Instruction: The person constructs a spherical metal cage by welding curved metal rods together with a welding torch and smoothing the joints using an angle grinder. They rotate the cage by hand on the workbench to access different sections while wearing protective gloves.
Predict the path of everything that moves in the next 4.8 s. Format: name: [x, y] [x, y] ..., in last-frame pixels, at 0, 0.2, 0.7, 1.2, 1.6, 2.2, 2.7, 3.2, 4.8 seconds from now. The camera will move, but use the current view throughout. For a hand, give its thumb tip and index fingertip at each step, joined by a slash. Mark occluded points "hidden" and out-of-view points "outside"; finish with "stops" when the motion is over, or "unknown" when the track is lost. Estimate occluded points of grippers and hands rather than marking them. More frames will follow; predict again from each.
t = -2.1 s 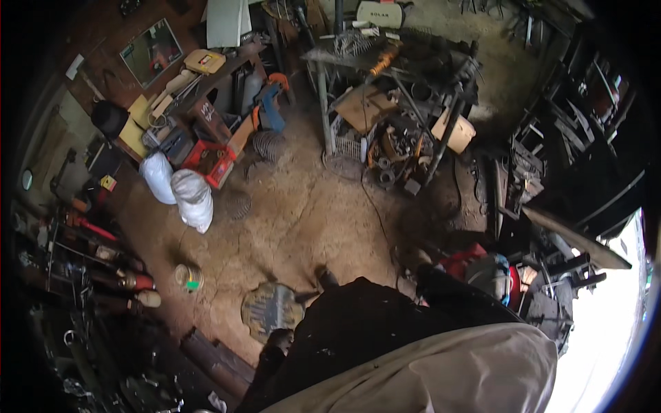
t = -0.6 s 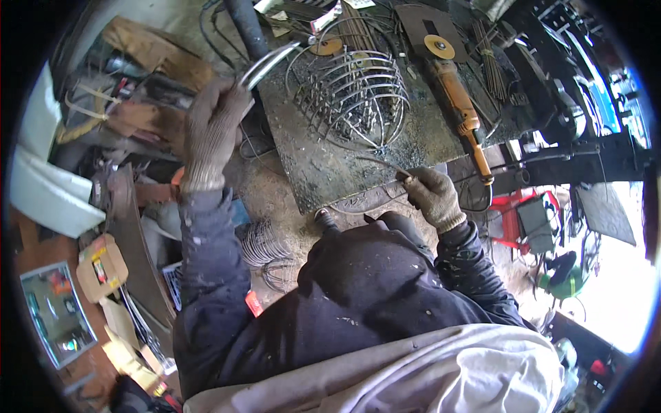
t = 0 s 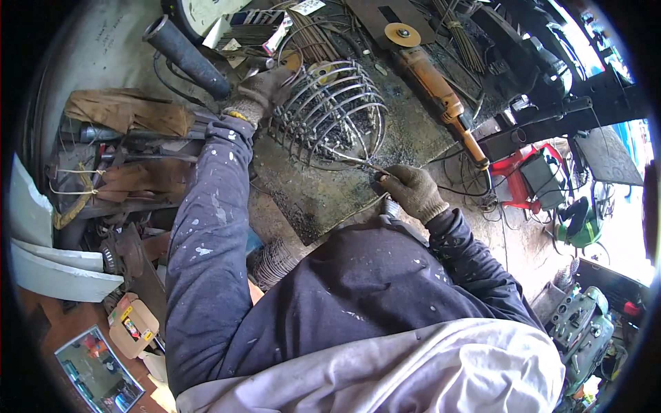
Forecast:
curved metal rod: [289, 46] [282, 50] [243, 33] [276, 47] [281, 43] [257, 24] [228, 151] [235, 191] [344, 118]
left hand: [289, 82]/[294, 75] [285, 90]/[287, 80] [214, 61]/[216, 60] [243, 64]/[247, 70] [249, 80]/[246, 77] [225, 50]/[224, 42] [219, 196]/[210, 184] [228, 227]/[218, 215] [309, 176]/[298, 171]
right hand: [385, 180]/[384, 179] [384, 180]/[383, 177] [383, 176]/[381, 174] [384, 173]/[383, 172] [383, 172]/[383, 168] [392, 171]/[388, 169] [292, 25]/[299, 17] [255, 51]/[257, 31] [405, 114]/[394, 98]

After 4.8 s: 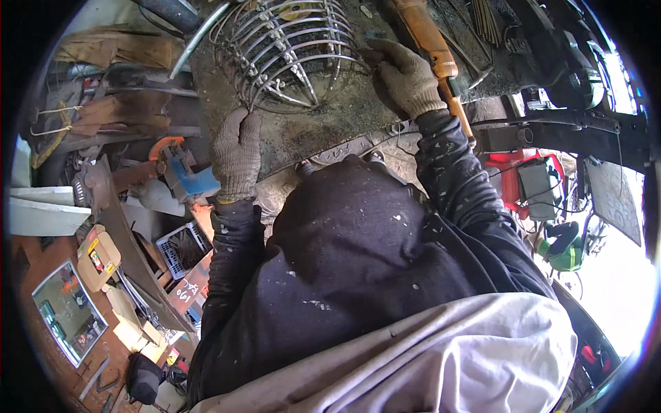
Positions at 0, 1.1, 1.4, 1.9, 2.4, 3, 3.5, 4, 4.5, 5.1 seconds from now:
right hand: [383, 65]/[373, 46] [365, 67]/[365, 57] [364, 70]/[362, 61] [365, 70]/[364, 60] [366, 69]/[363, 59] [366, 68]/[365, 58] [366, 68]/[364, 57] [375, 68]/[372, 52] [364, 66]/[364, 59] [368, 68]/[369, 60]

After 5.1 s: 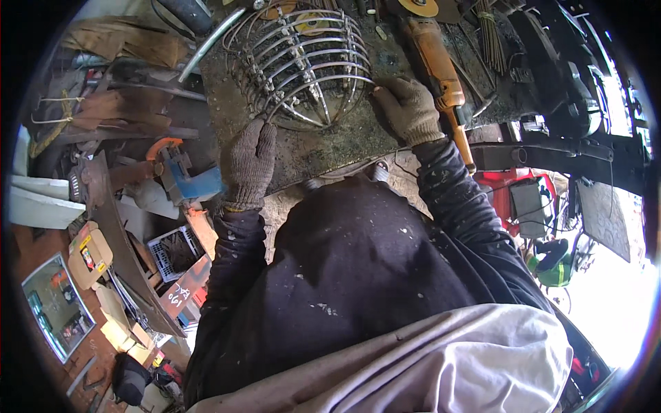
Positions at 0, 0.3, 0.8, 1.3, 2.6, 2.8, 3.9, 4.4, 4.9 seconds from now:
orange angle grinder: [437, 64] [437, 64] [437, 64] [437, 64] [437, 64] [437, 64] [435, 67] [436, 66] [447, 88]
curved metal rod: [315, 80] [313, 79] [313, 80] [317, 77] [301, 79] [311, 78] [205, 4] [226, 17] hidden
left hand: [269, 130]/[261, 123] [266, 132]/[255, 123] [267, 131]/[257, 123] [265, 129]/[254, 121] [246, 134]/[242, 131] [256, 130]/[251, 126] [190, 84]/[200, 87] [203, 50]/[204, 56] [231, 72]/[224, 68]
right hand: [378, 91]/[379, 83] [376, 92]/[376, 84] [377, 91]/[377, 82] [417, 78]/[403, 67] [530, 143]/[534, 144] [529, 145]/[531, 144] [463, 136]/[449, 138] [450, 135]/[440, 143] [437, 182]/[432, 171]

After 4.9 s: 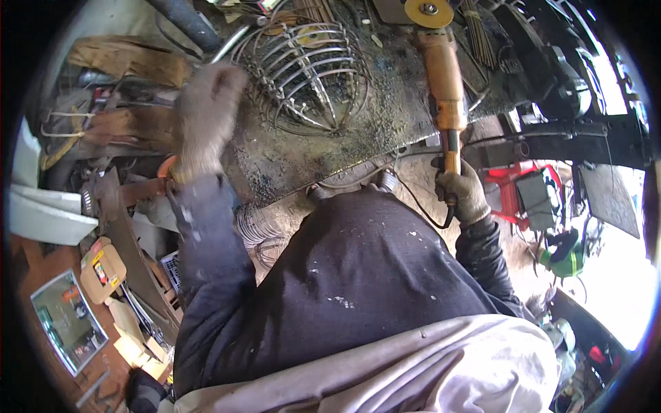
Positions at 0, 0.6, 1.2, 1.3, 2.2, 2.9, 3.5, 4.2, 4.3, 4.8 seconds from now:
orange angle grinder: [443, 83] [435, 159] [402, 178] [396, 177] [377, 166] [364, 171] [372, 171] [381, 176] [383, 175] [381, 170]
left hand: [245, 81]/[237, 79] [467, 187]/[456, 169] [458, 206]/[459, 183] [457, 206]/[457, 183] [447, 188]/[447, 173] [432, 185]/[443, 180] [437, 189]/[445, 179] [449, 189]/[453, 184] [454, 190]/[459, 185] [447, 181]/[453, 174]
right hand: [443, 175]/[438, 165] [462, 244]/[465, 210] [465, 261]/[461, 227] [463, 259]/[460, 226] [473, 246]/[468, 221] [465, 247]/[460, 224] [462, 245]/[454, 218] [471, 249]/[468, 227] [475, 250]/[473, 229] [474, 241]/[470, 221]

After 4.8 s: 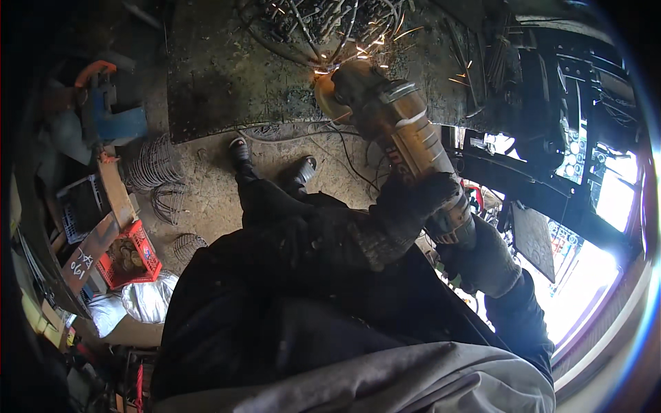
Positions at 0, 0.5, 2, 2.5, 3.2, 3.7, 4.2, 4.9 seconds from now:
orange angle grinder: [410, 139] [398, 137] [402, 141] [394, 137] [432, 165] [472, 142] [474, 133] [478, 110]
left hand: [447, 180]/[447, 175] [439, 181]/[442, 179] [440, 183]/[440, 179] [431, 176]/[432, 173] [458, 220]/[450, 194] [475, 174]/[453, 141] [332, 188]/[324, 163] outside
right hand: [446, 253]/[442, 229] [438, 257]/[432, 230] [437, 255]/[434, 233] [431, 258]/[424, 227] [434, 275]/[428, 242] [410, 220]/[423, 198] [429, 175]/[424, 173] [435, 156]/[447, 147]

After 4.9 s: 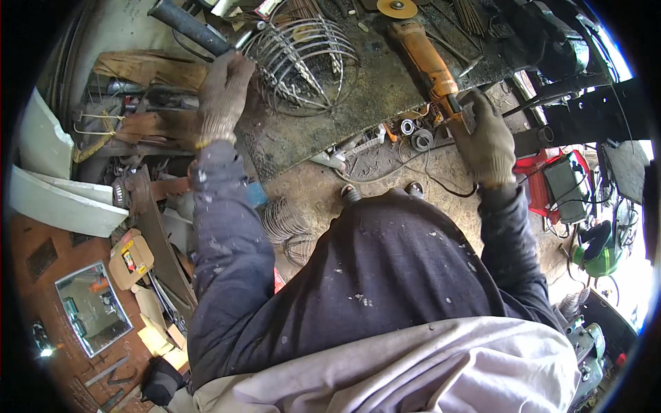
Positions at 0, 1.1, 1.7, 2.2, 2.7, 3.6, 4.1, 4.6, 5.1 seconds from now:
rounded metal rod cage: [305, 64] [268, 51] [320, 87] [347, 105] [331, 120] [336, 127] [347, 136] [354, 133] [352, 132]
orange angle grinder: [429, 64] [450, 82] stops
left hand: [251, 64]/[243, 57] outside/[245, 0] [244, 47]/[261, 50] [234, 92]/[253, 88] [213, 127]/[241, 111] [230, 131]/[241, 111] [220, 128]/[248, 114] [291, 78]/[293, 71] [296, 89]/[295, 84]
right hand: [447, 123]/[460, 110] [412, 13]/[361, 22] [499, 28]/[439, 31] [523, 37]/[458, 47] [504, 25]/[438, 44] [506, 25]/[441, 50] [511, 42]/[441, 72] [409, 169]/[392, 153] [381, 177]/[375, 166]

